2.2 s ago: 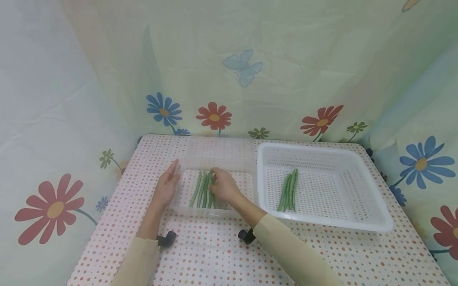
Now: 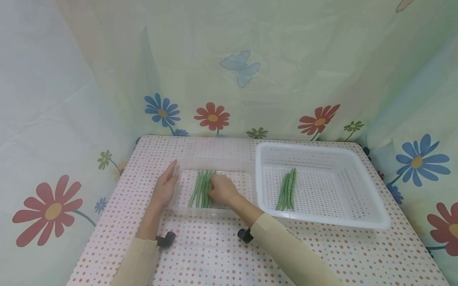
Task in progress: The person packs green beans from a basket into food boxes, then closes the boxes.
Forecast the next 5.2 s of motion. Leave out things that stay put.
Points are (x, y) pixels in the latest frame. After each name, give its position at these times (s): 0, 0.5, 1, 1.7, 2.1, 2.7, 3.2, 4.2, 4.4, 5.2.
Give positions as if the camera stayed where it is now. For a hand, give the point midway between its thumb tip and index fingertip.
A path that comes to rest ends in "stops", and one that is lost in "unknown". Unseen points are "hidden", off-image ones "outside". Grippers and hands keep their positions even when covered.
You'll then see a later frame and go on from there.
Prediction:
right hand: (218, 190) (206, 179) (201, 174) unknown

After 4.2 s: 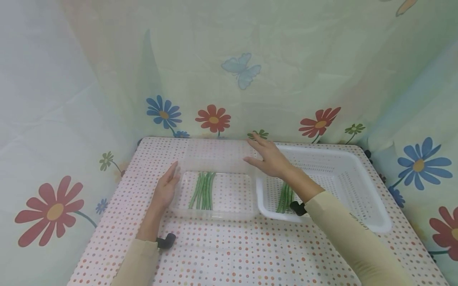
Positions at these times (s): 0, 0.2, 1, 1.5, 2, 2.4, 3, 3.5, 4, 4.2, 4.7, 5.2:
green bean: (283, 195) (283, 195) (283, 195) (283, 195) (283, 195) (283, 195) (282, 196) (283, 196) (281, 193) (281, 191) (282, 186) (278, 176)
right hand: (256, 149) (257, 151) (263, 155) (272, 161) (281, 181) (287, 194) (291, 199) (293, 199) (290, 195) (290, 194) (291, 191) (286, 183)

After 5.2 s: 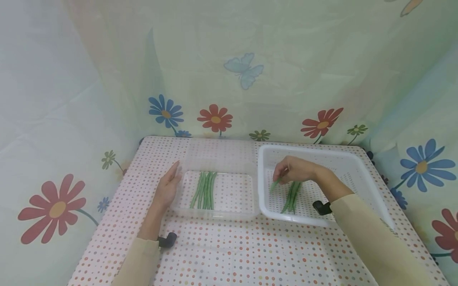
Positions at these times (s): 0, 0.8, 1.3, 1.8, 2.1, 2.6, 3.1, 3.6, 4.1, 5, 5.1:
green bean: (280, 176) (267, 166) (250, 165) (232, 169) (229, 170) (219, 177) (216, 182) (217, 186) (221, 192) stops
right hand: (288, 183) (270, 164) (255, 160) (239, 163) (234, 161) (227, 164) (225, 170) (225, 176) (218, 193) (237, 165) (240, 165)

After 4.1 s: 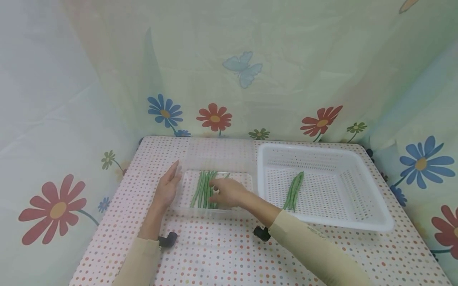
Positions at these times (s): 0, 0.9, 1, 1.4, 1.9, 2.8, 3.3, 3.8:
right hand: (218, 192) (237, 164) (239, 164) (251, 164) (266, 165) (300, 194) stops

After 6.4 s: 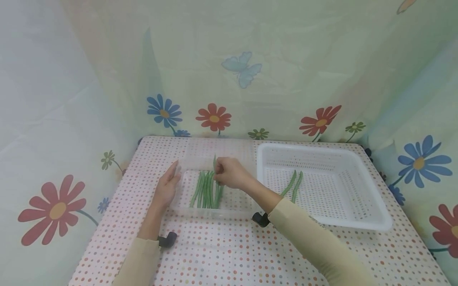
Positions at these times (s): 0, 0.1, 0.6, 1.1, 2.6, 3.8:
right hand: (225, 177) (226, 178) (229, 183) (224, 170) (261, 160) (295, 190)

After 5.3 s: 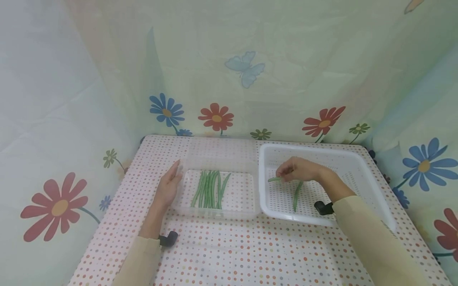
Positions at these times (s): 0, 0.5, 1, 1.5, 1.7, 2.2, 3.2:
green bean: (286, 179) (288, 173) (276, 168) (252, 169) (243, 174) (226, 176) (222, 189)
right hand: (289, 180) (288, 172) (279, 160) (257, 154) (247, 156) (233, 160) (230, 175)

